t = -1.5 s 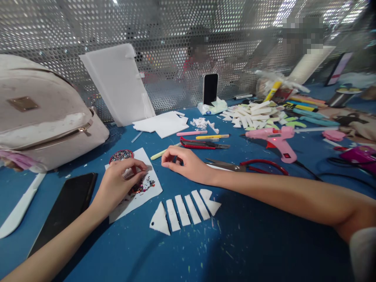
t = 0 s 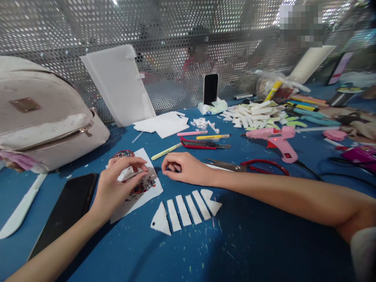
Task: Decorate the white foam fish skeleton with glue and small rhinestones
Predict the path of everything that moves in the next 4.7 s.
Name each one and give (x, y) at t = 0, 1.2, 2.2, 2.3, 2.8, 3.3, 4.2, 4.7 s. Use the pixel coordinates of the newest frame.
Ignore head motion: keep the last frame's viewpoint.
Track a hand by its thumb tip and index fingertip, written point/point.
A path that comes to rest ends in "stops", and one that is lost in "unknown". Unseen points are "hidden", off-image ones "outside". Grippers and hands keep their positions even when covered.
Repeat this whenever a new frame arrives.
left hand: (145, 170)/(145, 165) (145, 171)/(146, 166) (146, 172)/(147, 166) (146, 172)/(147, 167) (146, 173)/(148, 169) (148, 174)/(150, 171) (158, 181)/(156, 181) (158, 180)/(156, 181)
right hand: (166, 173)/(166, 174) (166, 174)/(166, 174) (166, 174)/(166, 175) (166, 174)/(166, 176) (166, 173)/(166, 174) (166, 171)/(167, 172) (162, 182)/(161, 183) (166, 178)/(164, 179)

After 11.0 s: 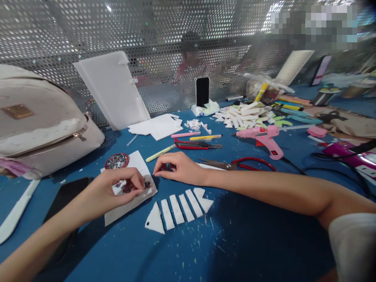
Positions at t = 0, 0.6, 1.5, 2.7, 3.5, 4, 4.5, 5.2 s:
left hand: (142, 188)/(140, 194) (147, 181)/(144, 179) (147, 182)/(147, 179) (151, 186)/(152, 185) (153, 193)/(162, 195) (148, 181)/(150, 184) (148, 182)/(149, 183) (147, 181)/(149, 175)
right hand: (156, 175)/(156, 175) (157, 172)/(160, 174) (158, 177)/(161, 179) (158, 187)/(155, 184) (162, 156)/(163, 156) (154, 186)/(154, 179) (157, 185)/(157, 181) (158, 164)/(160, 165)

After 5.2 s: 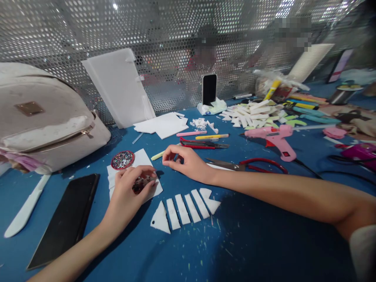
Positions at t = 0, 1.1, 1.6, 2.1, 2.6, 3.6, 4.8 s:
small dark rhinestone: hidden hidden (154, 183) (182, 210) stops
left hand: (153, 180)/(155, 174) (150, 178)/(149, 170) (150, 178)/(145, 169) (152, 182)/(148, 172) (152, 182)/(149, 173) (159, 195)/(173, 194) (162, 198)/(171, 202)
right hand: (164, 163)/(166, 164) (163, 165)/(165, 166) (163, 176)/(165, 176) (165, 178)/(164, 179) (164, 178)/(165, 178) (163, 174)/(165, 173) (154, 211)/(160, 202)

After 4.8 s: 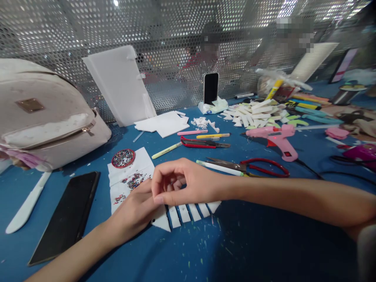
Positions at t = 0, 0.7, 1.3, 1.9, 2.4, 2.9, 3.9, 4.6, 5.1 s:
left hand: (162, 197)/(172, 200) (162, 201)/(179, 199) (162, 202)/(178, 199) (163, 202)/(178, 201) (163, 202)/(179, 202) (164, 202)/(178, 204) (163, 202)/(177, 206) (159, 191)/(169, 196) (160, 192)/(169, 196)
right hand: (155, 209)/(161, 201) (155, 197)/(160, 191) (152, 195)/(160, 189) (158, 188)/(161, 184) (159, 184)/(161, 182) (158, 183)/(163, 179) (158, 181)/(162, 177) (157, 184)/(162, 178) (158, 184)/(162, 178)

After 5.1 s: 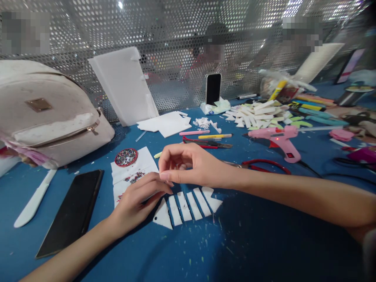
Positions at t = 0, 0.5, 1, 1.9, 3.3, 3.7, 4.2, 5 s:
left hand: (162, 190)/(171, 194) (163, 187)/(167, 187) (163, 187)/(164, 187) (159, 180)/(159, 176) (149, 169)/(152, 168) stops
right hand: (161, 182)/(165, 176) (161, 178)/(166, 175) (162, 176)/(167, 171) (163, 169)/(167, 166) (166, 180)/(169, 179) (169, 180)/(173, 179) stops

